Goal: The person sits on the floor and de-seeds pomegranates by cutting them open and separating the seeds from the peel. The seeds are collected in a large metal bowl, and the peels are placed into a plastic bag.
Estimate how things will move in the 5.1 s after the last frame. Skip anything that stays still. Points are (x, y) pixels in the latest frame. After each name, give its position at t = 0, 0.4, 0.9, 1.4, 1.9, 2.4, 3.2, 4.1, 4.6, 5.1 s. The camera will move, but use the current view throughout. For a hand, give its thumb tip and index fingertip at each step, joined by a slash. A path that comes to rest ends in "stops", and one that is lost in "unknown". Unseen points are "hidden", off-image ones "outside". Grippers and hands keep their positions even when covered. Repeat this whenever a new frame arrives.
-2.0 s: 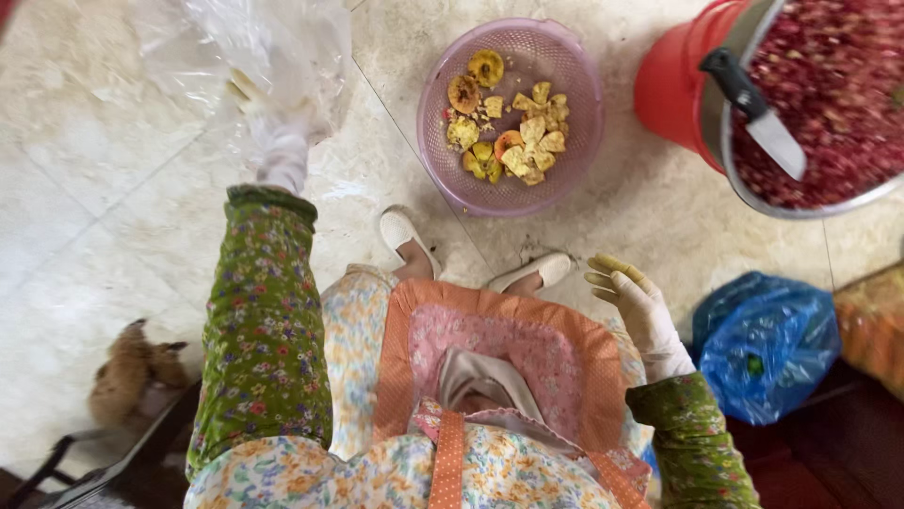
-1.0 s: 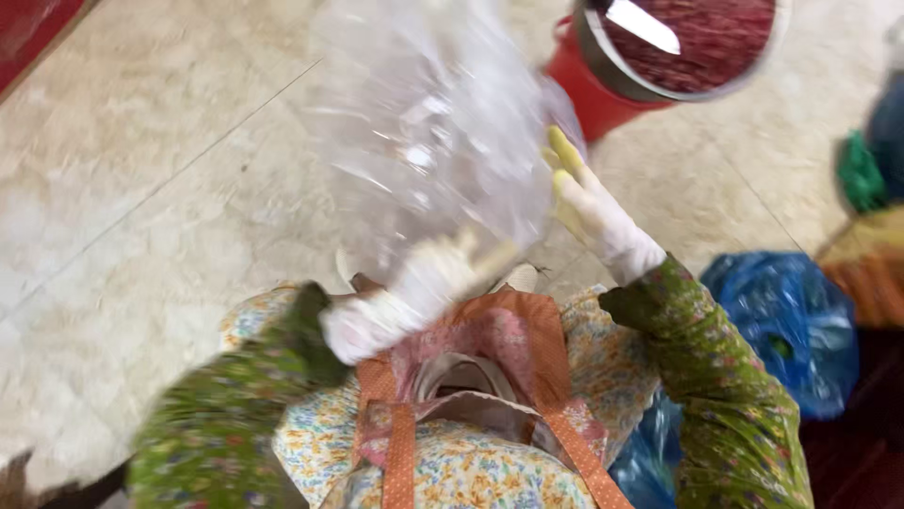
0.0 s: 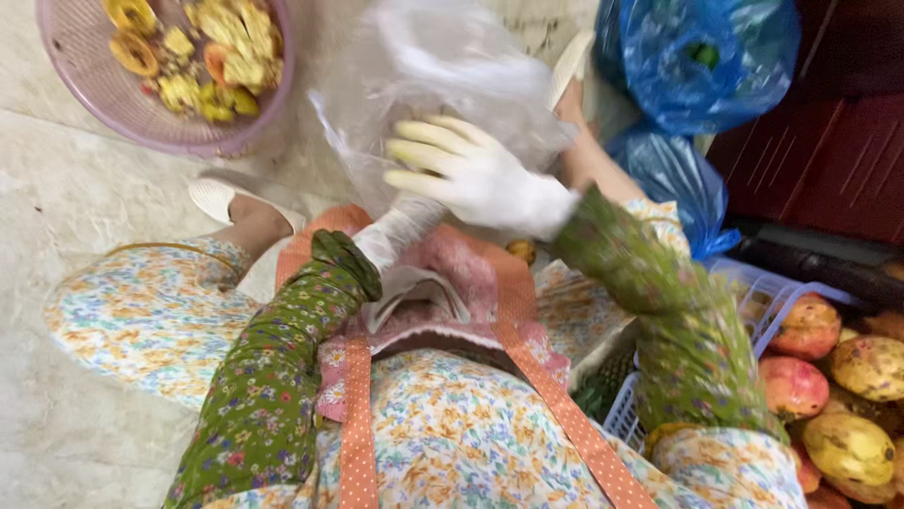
clear plastic bag: (438, 92) (482, 141) (488, 147) (495, 138) (495, 138) (465, 203) (438, 190) (437, 167) (425, 154) (461, 140)
pink plastic colander: (167, 57) (167, 57) (167, 57) outside (473, 93) (539, 72) (503, 68) outside outside outside
pile of pomegranate peels: (198, 57) (198, 57) (198, 57) (216, 54) (484, 83) (543, 75) (431, 138) stops
left hand: (411, 191)/(423, 168) (410, 209)/(417, 194) (259, 119)/(274, 136) (264, 165)/(263, 164) (401, 183)/(384, 161) (408, 156)/(401, 138) (380, 161)/(374, 157) (390, 167)/(362, 134) (384, 169)/(356, 122) (372, 159)/(363, 119)
right hand: (471, 166)/(450, 148) (530, 123)/(511, 82) (489, 204)/(479, 161) (461, 174)/(464, 138) (583, 118)/(565, 99) (618, 149)/(629, 125) (586, 139)/(612, 93) (616, 76)/(616, 76) (479, 117)/(478, 104) (570, 127)/(591, 97)

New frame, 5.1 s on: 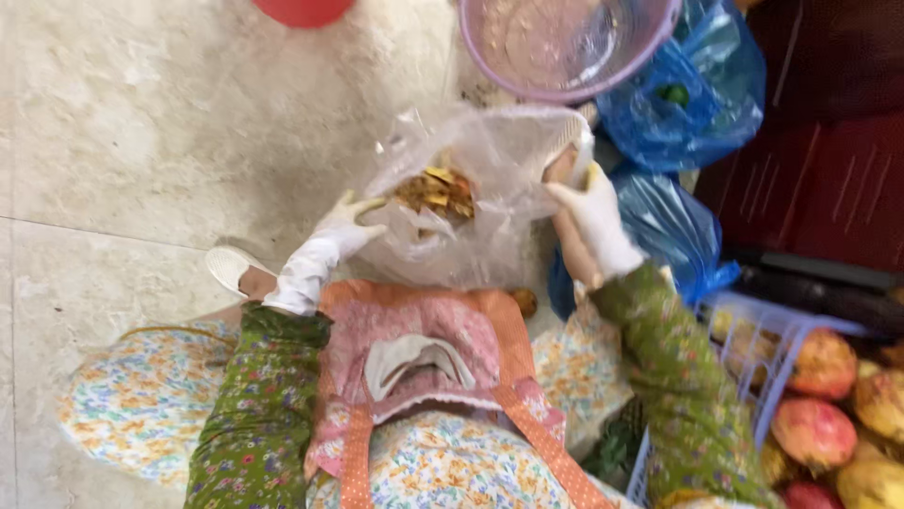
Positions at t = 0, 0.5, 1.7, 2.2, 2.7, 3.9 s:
clear plastic bag: (459, 198) (468, 226) stops
pile of pomegranate peels: (435, 194) (458, 214) stops
red plastic bucket: (304, 11) (320, 4) hidden hidden (412, 213) (412, 213)
metal bowl of pomegranate seeds: outside outside (298, 103) (324, 186) stops
left hand: (378, 222)/(369, 187) (273, 13)/(280, 8) (335, 214)/(334, 207) (386, 264)/(378, 255) (469, 281)/(474, 247) (507, 335)/(506, 280)
right hand: (554, 183)/(571, 154) (545, 208)/(561, 172) (326, 135)/(321, 106) (417, 97)/(419, 95) unknown

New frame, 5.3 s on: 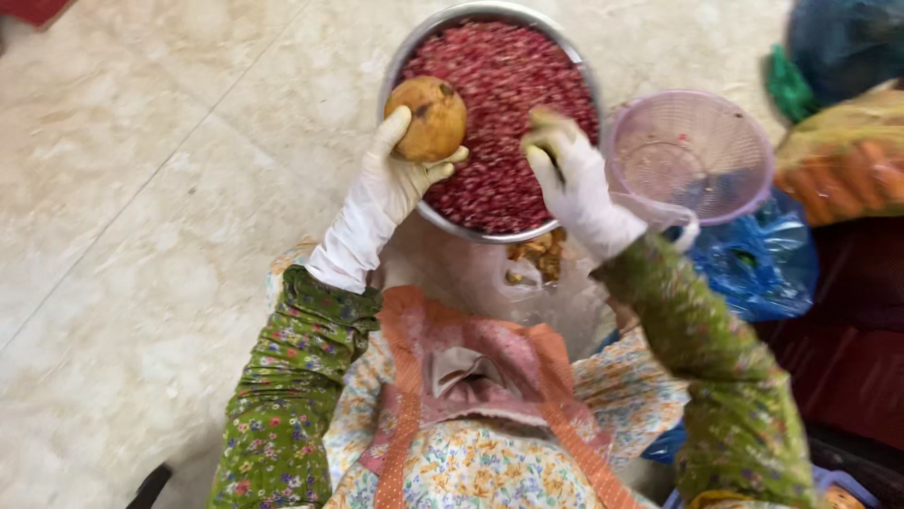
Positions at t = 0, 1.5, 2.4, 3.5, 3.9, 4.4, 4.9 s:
black-handled knife: (554, 167) (576, 267) (556, 260) (649, 292) (798, 441) hidden hidden
yellow-brown pomegranate: (425, 119) (482, 156) (488, 160) (518, 195) (538, 246) hidden hidden
yellow-pink pomegranate: hidden hidden hidden hidden hidden (490, 357) (511, 364)
left hand: (405, 123)/(435, 110) (495, 175)/(478, 122) (491, 153)/(484, 128) (518, 204)/(514, 167) (541, 272)/(534, 232) (468, 280)/(463, 264) (507, 273)/(514, 255)
right hand: (534, 147)/(530, 137) (516, 206)/(516, 159) (517, 182)/(519, 141) (638, 225)/(612, 211) (803, 413)/(771, 414) (512, 377)/(533, 368) (532, 366)/(538, 359)

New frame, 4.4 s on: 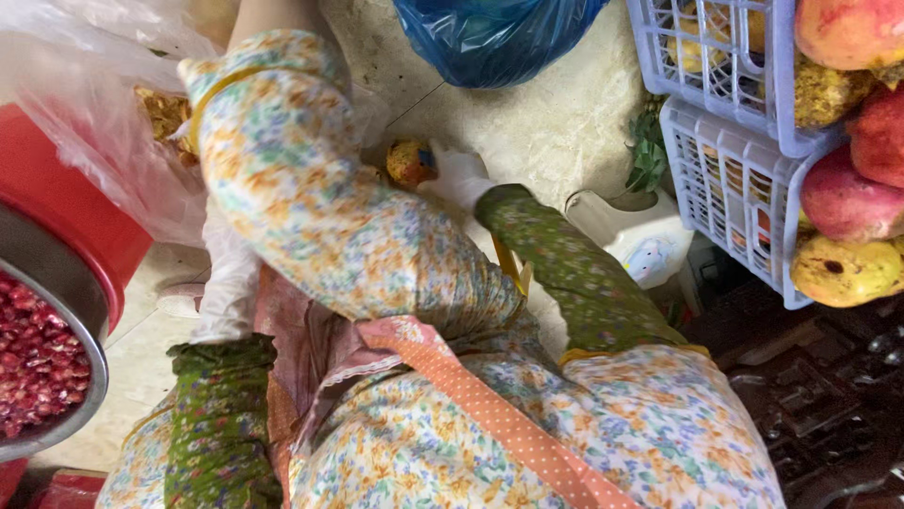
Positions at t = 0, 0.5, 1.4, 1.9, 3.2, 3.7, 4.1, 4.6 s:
yellow-pink pomegranate: (410, 161) (425, 151) outside outside outside outside outside outside
left hand: (261, 204)/(240, 191) (227, 211)/(201, 180) outside outside outside outside outside outside
right hand: (426, 187)/(440, 137) (416, 175)/(426, 136) outside outside outside outside outside outside

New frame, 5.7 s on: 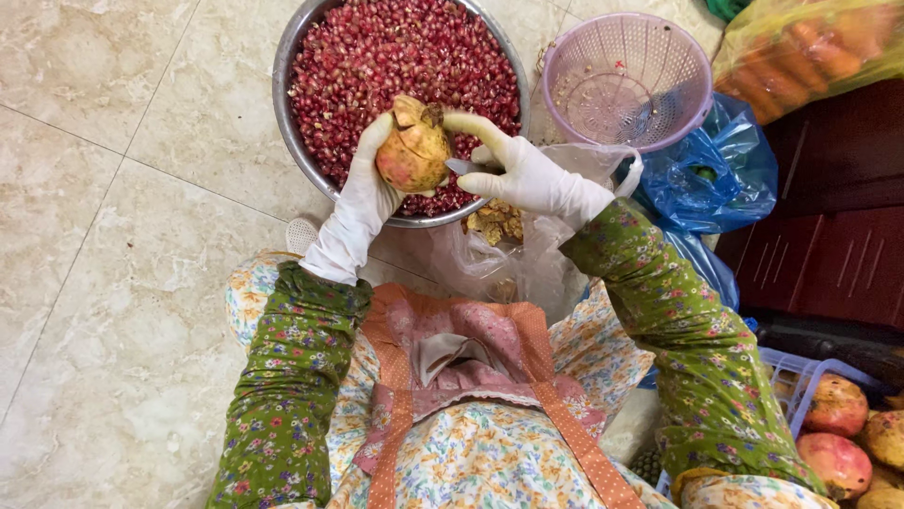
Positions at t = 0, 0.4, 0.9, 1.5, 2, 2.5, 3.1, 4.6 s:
black-handled knife: (473, 170) (473, 171) (468, 166) (485, 192) (495, 176) (506, 176) (497, 200) (465, 186)
yellow-pink pomegranate: (414, 148) (417, 151) (423, 157) (403, 154) (396, 142) (327, 108) (305, 108) (310, 117)
cut pomegranate top piece: hidden hidden hidden (427, 102) (434, 72) (450, 79) (444, 116) (390, 116)
left hand: (382, 121)/(413, 114) (388, 129)/(410, 121) (414, 143)/(423, 129) (408, 150)/(386, 115) (408, 187)/(369, 102) (370, 149)/(291, 78) (343, 145)/(258, 91) (379, 107)/(374, 100)
right hand: (469, 189)/(453, 120) (469, 184)/(455, 127) (464, 177)/(457, 114) (458, 114)/(435, 129) (481, 85)/(482, 147) (495, 84)/(498, 140) (484, 119)/(486, 170) (434, 115)/(412, 93)

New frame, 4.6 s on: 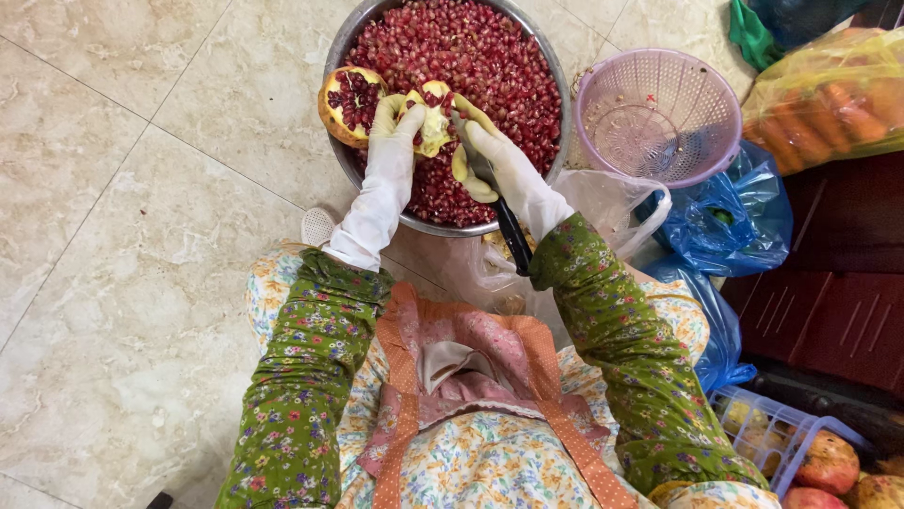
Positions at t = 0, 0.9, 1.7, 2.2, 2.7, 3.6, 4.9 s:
black-handled knife: (494, 195) (494, 192) (496, 207) (500, 219) (483, 200) (502, 195) (498, 234)
left hand: (418, 107)/(414, 100) (418, 109)/(419, 97) (425, 112)/(417, 97) (435, 110)/(437, 108) (419, 101)/(428, 106) (415, 98)/(422, 105) (431, 119)/(416, 93)
right hand: (476, 122)/(455, 98) (480, 119)/(463, 132) (470, 120)/(462, 90) (457, 132)/(454, 92) (454, 129)/(446, 90) (476, 113)/(458, 90) (455, 148)/(452, 109)

